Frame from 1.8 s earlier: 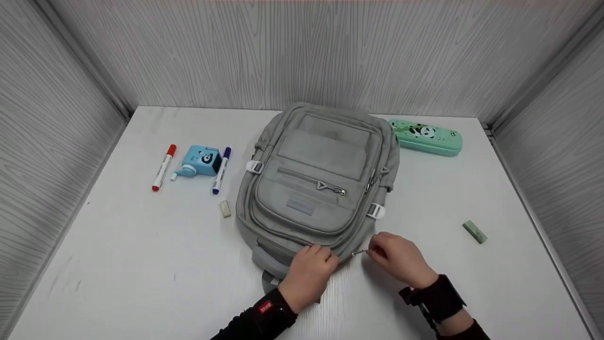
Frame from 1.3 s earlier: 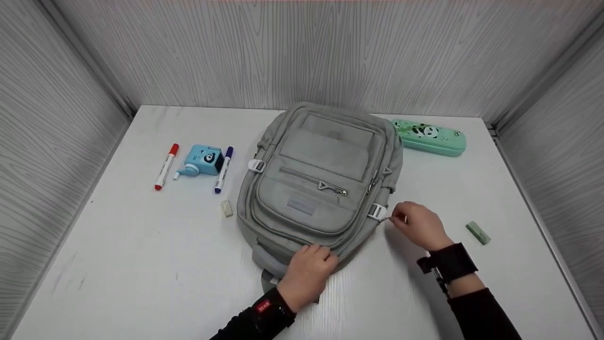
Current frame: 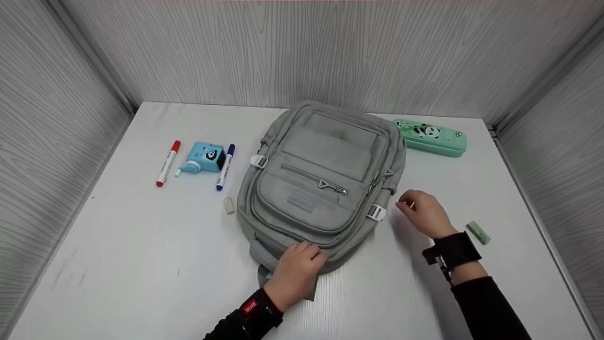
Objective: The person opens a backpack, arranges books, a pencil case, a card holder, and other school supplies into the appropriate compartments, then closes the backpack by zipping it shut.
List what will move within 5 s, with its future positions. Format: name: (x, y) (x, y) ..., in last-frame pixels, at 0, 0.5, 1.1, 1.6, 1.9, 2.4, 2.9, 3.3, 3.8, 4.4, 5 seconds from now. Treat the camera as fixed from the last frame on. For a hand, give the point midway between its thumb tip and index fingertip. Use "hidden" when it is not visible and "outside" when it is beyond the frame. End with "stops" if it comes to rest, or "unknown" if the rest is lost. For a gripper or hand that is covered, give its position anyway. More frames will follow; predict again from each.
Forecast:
gray backpack: (320, 182) (320, 182) (321, 182) (320, 183) (320, 183) (321, 183) (321, 182) (320, 182) (321, 182) (324, 184) (333, 190)
left hand: (317, 255) (313, 257) (314, 255) (313, 253) (312, 252) (339, 257) (338, 256) (320, 249) (284, 235) (243, 216) (268, 237)
right hand: (394, 198) (379, 175) (380, 190) (347, 237) (333, 252) (349, 228) (344, 228) (344, 227) (346, 229) (356, 226) (386, 219)

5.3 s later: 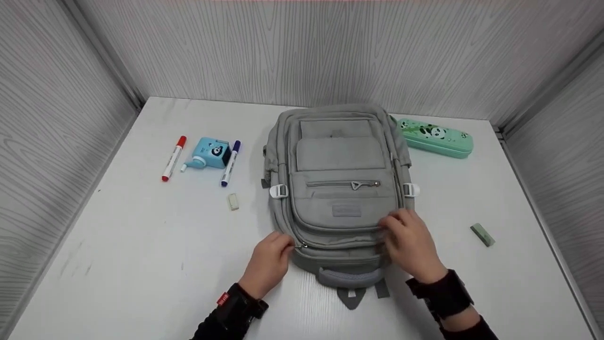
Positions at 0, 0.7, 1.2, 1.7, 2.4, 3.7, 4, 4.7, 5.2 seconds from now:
left hand: (290, 243) (328, 256) (314, 241) (289, 207) (270, 167) (324, 229) (325, 226) (321, 220) (320, 219)
right hand: (378, 223) (331, 242) (333, 242) (334, 242) (333, 242) (339, 233) (339, 231) (371, 210) (451, 152)

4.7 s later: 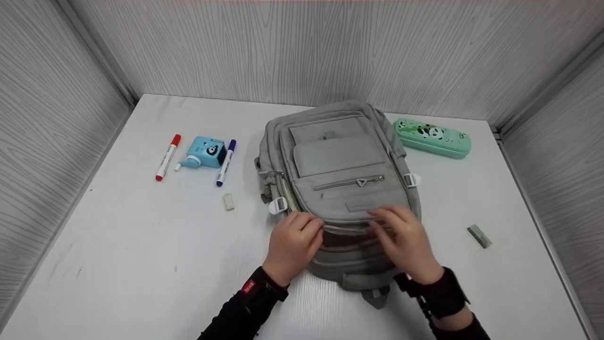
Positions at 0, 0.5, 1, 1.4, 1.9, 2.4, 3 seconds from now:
green panda pencil case: (431, 138) (431, 138) (431, 138) (433, 134) (430, 141) (431, 153) (440, 149)
right hand: (368, 211) (449, 152) (444, 146) (442, 145) (440, 155) (445, 162) (454, 155)

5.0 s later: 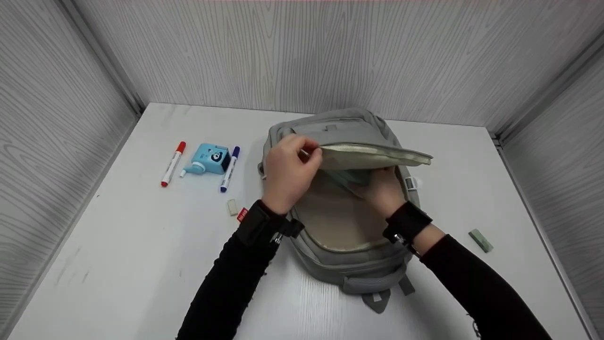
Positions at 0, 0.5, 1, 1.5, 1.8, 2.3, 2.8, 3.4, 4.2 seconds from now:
blue panda pencil sharpener: (210, 159) (210, 159) (210, 159) (210, 159) (210, 159) (210, 159) (210, 159) (212, 162) (214, 172)
left hand: (315, 143) (314, 149) (313, 159) (316, 208) (316, 230) (306, 228) (214, 154) (211, 167) (210, 173)
right hand: (357, 164) (351, 162) (365, 197) (386, 200) (384, 218) (383, 226) (384, 225) (384, 226) (386, 221)

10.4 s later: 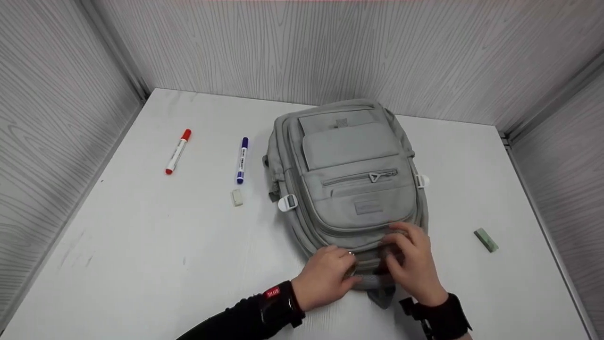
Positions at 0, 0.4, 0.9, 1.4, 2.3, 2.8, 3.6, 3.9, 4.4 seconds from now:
left hand: (352, 269) (340, 252) (338, 247) (343, 245) (319, 242) stops
right hand: (381, 240) (351, 261) (349, 257) (358, 253) (414, 224) (418, 191) (408, 152) stops

